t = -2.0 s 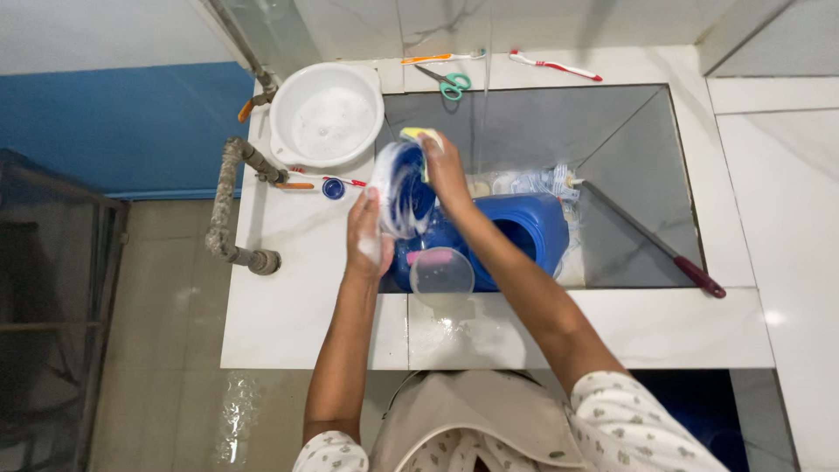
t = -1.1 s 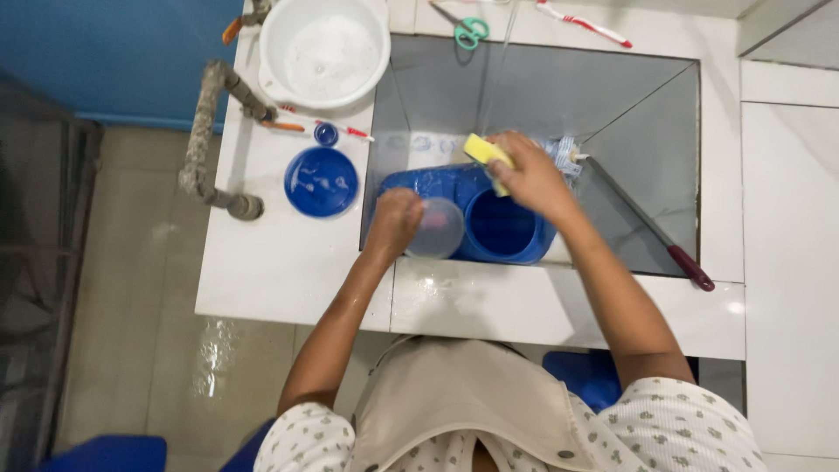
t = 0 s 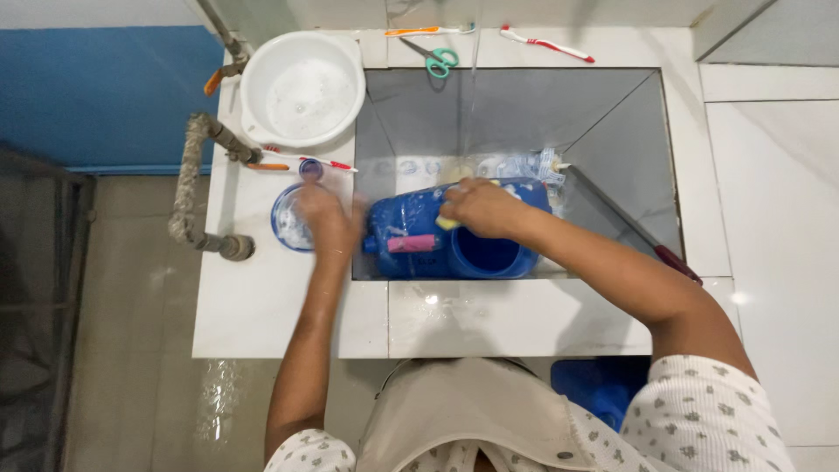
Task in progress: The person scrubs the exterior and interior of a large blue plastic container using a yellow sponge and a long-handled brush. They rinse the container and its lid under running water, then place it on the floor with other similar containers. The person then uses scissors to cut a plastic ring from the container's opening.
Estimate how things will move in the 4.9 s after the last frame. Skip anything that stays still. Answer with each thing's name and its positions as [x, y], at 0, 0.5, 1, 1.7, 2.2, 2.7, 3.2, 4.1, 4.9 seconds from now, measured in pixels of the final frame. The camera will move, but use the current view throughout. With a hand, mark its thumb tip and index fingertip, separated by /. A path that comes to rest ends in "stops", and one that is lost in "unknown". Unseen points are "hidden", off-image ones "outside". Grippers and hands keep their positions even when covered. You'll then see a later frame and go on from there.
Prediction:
large blue plastic water container: [452, 232] [503, 178] [520, 140] [510, 150] [468, 164] [443, 164] [448, 160] [518, 141] [599, 124]
yellow and green sponge: [448, 219] [513, 90] [513, 91] [463, 129] [448, 207] [458, 231] [454, 232] [517, 129] [567, 167]
left hand: [358, 197]/[324, 181] [478, 180]/[452, 171] [464, 139]/[448, 140] [441, 132]/[433, 146] [390, 177]/[378, 189] [378, 181]/[364, 196] [384, 188]/[370, 203] [451, 180]/[435, 186] [515, 153]/[499, 109]
right hand: [463, 221]/[449, 218] [512, 104]/[505, 96] [501, 104]/[507, 86] [466, 142]/[461, 127] [452, 234]/[442, 208] [454, 255]/[451, 233] [456, 259]/[452, 232] [522, 131]/[517, 126] [542, 163]/[539, 156]

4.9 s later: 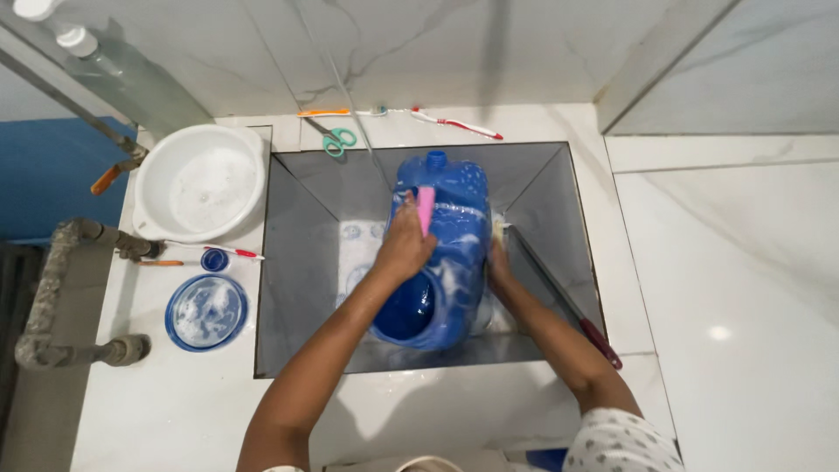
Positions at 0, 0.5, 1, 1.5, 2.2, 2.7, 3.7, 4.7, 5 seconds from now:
large blue plastic water container: [435, 252] [421, 271] [403, 299] [385, 281] [370, 294] [378, 280] [400, 261] [399, 249] [396, 239]
yellow and green sponge: [498, 231] [429, 197] [407, 248] [401, 194] [458, 264] [317, 272] [412, 206] [368, 151] [377, 162]
left hand: [432, 229]/[412, 187] [410, 246]/[397, 220] [406, 297]/[402, 269] [327, 260]/[325, 263] [300, 264]/[302, 272] [301, 262]/[300, 268] [357, 238]/[338, 223] [370, 225]/[351, 221] [382, 217]/[363, 209]
right hand: [472, 228]/[471, 220] [430, 188]/[443, 172] [419, 229]/[414, 227] [413, 203]/[414, 197] [445, 261]/[459, 255] [326, 288]/[325, 280] [416, 230]/[408, 201] [370, 170]/[365, 147] [333, 132]/[350, 148]

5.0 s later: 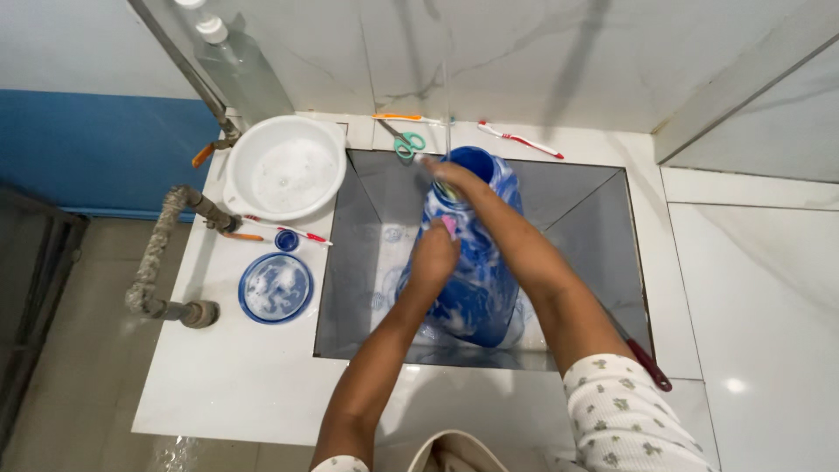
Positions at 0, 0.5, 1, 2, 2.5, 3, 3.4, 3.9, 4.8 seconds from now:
large blue plastic water container: [465, 262] [460, 283] [478, 282] [464, 265] [477, 253] [485, 262] [460, 258] [448, 253] [458, 249]
yellow and green sponge: [446, 190] [468, 200] [492, 211] [468, 162] [468, 169] [464, 171] [492, 181] [294, 176] [294, 176]
left hand: [457, 240]/[439, 230] [429, 256]/[426, 245] [468, 270]/[462, 258] [430, 240]/[421, 232] [462, 207]/[450, 198] [484, 220]/[479, 190] [446, 224]/[428, 214] [432, 225]/[411, 225] [440, 226]/[426, 212]
right hand: [417, 157]/[424, 173] [473, 266]/[488, 251] [471, 191]/[470, 206] [467, 153]/[448, 155] [475, 162]/[450, 160] [469, 167]/[440, 163] [476, 170]/[473, 173] [396, 138]/[398, 148] [462, 149]/[457, 155]

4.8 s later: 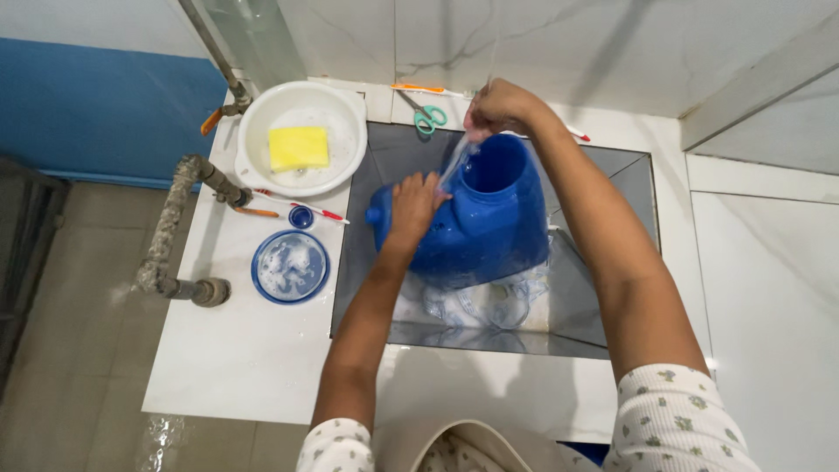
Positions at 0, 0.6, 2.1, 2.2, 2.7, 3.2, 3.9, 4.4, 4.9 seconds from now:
large blue plastic water container: [465, 220] [464, 224] [399, 261] [364, 257] [323, 257] [350, 270] [362, 272] [361, 269] [357, 262]
green-handled scissors: [422, 114] [422, 114] [581, 224] [593, 238] [593, 248] [577, 245] [568, 262] [563, 275] [543, 266]
left hand: [448, 196]/[434, 182] [457, 206]/[440, 195] [299, 248]/[274, 239] [248, 233]/[224, 227] [199, 236]/[189, 250] [204, 226]/[205, 248] [222, 233]/[200, 260] [233, 235]/[216, 252] [220, 236]/[205, 259]
right hand: [475, 116]/[469, 123] [476, 118]/[469, 126] [575, 239]/[576, 218] [590, 250]/[587, 229] [602, 264]/[591, 237] [602, 243]/[592, 235] [589, 274]/[597, 260] [582, 296]/[590, 275] [567, 284]/[576, 273]

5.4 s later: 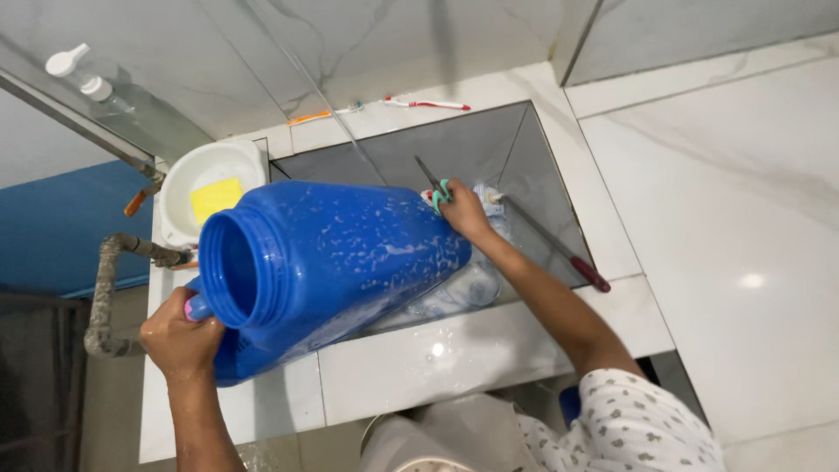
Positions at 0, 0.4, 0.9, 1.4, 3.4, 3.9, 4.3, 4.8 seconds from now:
large blue plastic water container: [328, 269] [336, 259] [360, 236] [389, 209] [400, 234] [400, 249] [401, 245] [401, 241]
green-handled scissors: [437, 187] [430, 185] [475, 129] [507, 92] stops
long-handled brush with maroon grip: [544, 235] [544, 235] [544, 235] [544, 235] hidden [452, 266] [450, 263] [472, 257]
left hand: [231, 291]/[203, 302] [234, 280]/[216, 286] [307, 231]/[299, 239] [353, 196]/[347, 203] [387, 209]/[380, 201] [395, 250]/[392, 243] stops
right hand: [437, 202]/[444, 194] [433, 201]/[435, 196] [481, 139]/[487, 137] [543, 228]/[567, 210] unknown

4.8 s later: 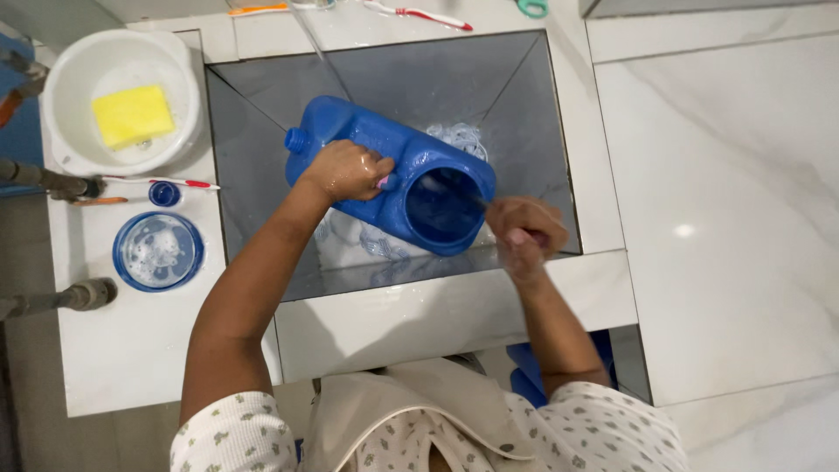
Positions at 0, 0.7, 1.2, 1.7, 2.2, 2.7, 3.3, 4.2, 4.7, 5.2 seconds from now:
large blue plastic water container: [391, 174] [384, 171] [387, 172] [385, 175] [403, 173] [374, 177] [368, 175] [345, 167] [351, 163] [356, 139]
long-handled brush with maroon grip: [482, 205] [448, 230] [400, 240] [359, 296] [655, 195] [486, 190] [251, 184] stops
left hand: [381, 180]/[376, 172] [371, 174]/[366, 167] [376, 177]/[375, 167] [381, 174]/[378, 167] [404, 146]/[399, 145] [355, 136]/[352, 137] [352, 128]/[352, 145] [326, 141]/[321, 151] [336, 148]/[321, 142] [353, 99]/[338, 74]
right hand: [512, 231]/[511, 240] [469, 258]/[472, 266] [494, 213]/[493, 224] [495, 206]/[490, 218] outside unknown

